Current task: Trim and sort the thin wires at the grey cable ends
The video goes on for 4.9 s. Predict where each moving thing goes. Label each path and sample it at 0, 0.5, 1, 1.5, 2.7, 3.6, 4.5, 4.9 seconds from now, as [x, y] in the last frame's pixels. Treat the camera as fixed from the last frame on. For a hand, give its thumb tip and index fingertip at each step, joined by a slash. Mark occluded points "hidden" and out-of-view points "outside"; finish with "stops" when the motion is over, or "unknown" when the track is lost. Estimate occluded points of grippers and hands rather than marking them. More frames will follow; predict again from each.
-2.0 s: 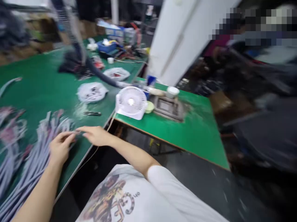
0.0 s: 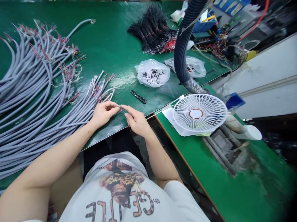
grey cable with frayed end: [120, 108] [122, 111] [122, 108] [117, 103] [119, 103] [120, 104] [117, 103] [120, 103]
small thin metal pick: [122, 109] [126, 107] [129, 105] [128, 108] [123, 107] [123, 107] hidden hidden
left hand: [122, 108]/[119, 109] [121, 112]/[121, 112] [120, 111]/[119, 108] [118, 104]/[119, 109] [118, 106]/[120, 110] [118, 106]/[119, 110] [112, 106]/[118, 107] [120, 104]/[118, 108]
right hand: [126, 114]/[119, 107] [136, 102]/[134, 95] [125, 104]/[126, 105] [131, 110]/[126, 108] [124, 112]/[119, 104] [124, 112]/[118, 105] [122, 110]/[116, 101] [123, 111]/[118, 103]

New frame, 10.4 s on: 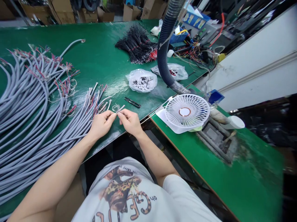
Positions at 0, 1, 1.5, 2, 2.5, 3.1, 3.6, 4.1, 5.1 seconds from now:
grey cable with frayed end: [116, 113] [114, 112] [118, 115] [119, 116] [120, 117] [119, 117] [119, 114] [119, 116] [119, 119]
small thin metal pick: hidden [121, 115] [127, 118] [128, 118] hidden hidden [119, 120] [133, 119] [130, 119]
left hand: [116, 115]/[114, 120] [113, 112]/[115, 117] [116, 117]/[118, 116] [117, 118]/[118, 116] [117, 120]/[117, 119] unknown
right hand: [118, 114]/[117, 120] [124, 118]/[120, 117] [128, 118]/[128, 121] [129, 119]/[128, 121] [126, 119]/[125, 121] [119, 119]/[120, 119] [121, 123]/[121, 124] [134, 120]/[132, 123] [131, 120]/[131, 125]

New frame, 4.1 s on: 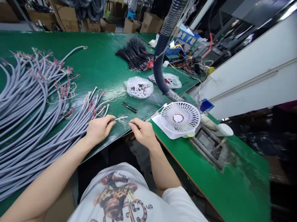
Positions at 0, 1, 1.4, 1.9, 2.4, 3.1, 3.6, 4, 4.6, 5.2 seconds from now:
grey cable with frayed end: [116, 120] [116, 123] [116, 123] [114, 118] [115, 120] [116, 121] [116, 121] [116, 120] [119, 126] [114, 122]
small thin metal pick: [129, 123] [126, 123] [122, 119] [134, 117] [121, 123] [121, 124] [123, 118] [122, 118] [123, 121] [124, 123]
left hand: [114, 122]/[114, 119] [116, 124]/[118, 114] [116, 124]/[116, 110] [113, 120]/[112, 111] [114, 122]/[115, 117] [114, 122]/[114, 112] [114, 123]/[112, 111] [114, 122]/[115, 118] [117, 125]/[115, 127] [114, 125]/[114, 125]
right hand: [130, 124]/[129, 127] [127, 124]/[128, 129] [123, 120]/[123, 124] [136, 120]/[134, 121] [122, 126]/[120, 127] [121, 126]/[120, 127] [121, 119]/[121, 122] [121, 120]/[120, 122] [128, 115]/[125, 112] [126, 124]/[123, 123]

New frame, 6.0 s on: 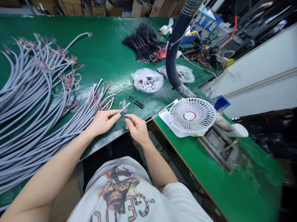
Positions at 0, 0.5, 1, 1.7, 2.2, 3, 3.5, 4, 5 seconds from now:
left hand: [120, 115]/[123, 112] [119, 116]/[123, 113] [119, 117]/[122, 116] [118, 113]/[116, 114] [118, 114]/[117, 115] [119, 112]/[117, 112] stops
right hand: [127, 119]/[122, 118] [126, 119]/[122, 119] [123, 118]/[124, 122] [123, 121]/[121, 117] [124, 120]/[118, 111] [127, 121]/[121, 110] [127, 121]/[121, 111] stops

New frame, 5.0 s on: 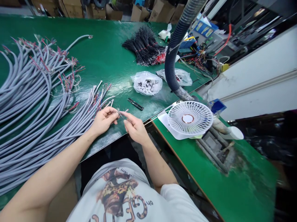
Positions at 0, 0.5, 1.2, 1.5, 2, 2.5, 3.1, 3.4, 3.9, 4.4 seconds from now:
grey cable with frayed end: [119, 113] [118, 113] [118, 112] [117, 112] [117, 114] [119, 114] [115, 113] [115, 111] stops
grey cable with white tip: hidden hidden hidden [112, 103] [112, 103] [112, 103] [110, 106] [114, 110] stops
small thin metal pick: [122, 115] [121, 115] [120, 114] [119, 113] [123, 114] [125, 107] [122, 112] [131, 103] [119, 115] [119, 114]
left hand: [120, 114]/[118, 115] [121, 114]/[118, 115] [118, 112]/[117, 113] [118, 113]/[116, 114] [118, 111]/[115, 113] [119, 116]/[117, 117] [110, 110]/[107, 105] [116, 113]/[114, 116] [115, 111]/[114, 115] [115, 110]/[114, 114]
right hand: [125, 121]/[119, 112] [124, 120]/[118, 111] [124, 120]/[117, 111] [121, 117]/[117, 110] [125, 119]/[120, 111] [127, 110]/[124, 103] [123, 115]/[119, 111] [132, 109]/[129, 103] [121, 118]/[117, 117] [121, 118]/[117, 115]

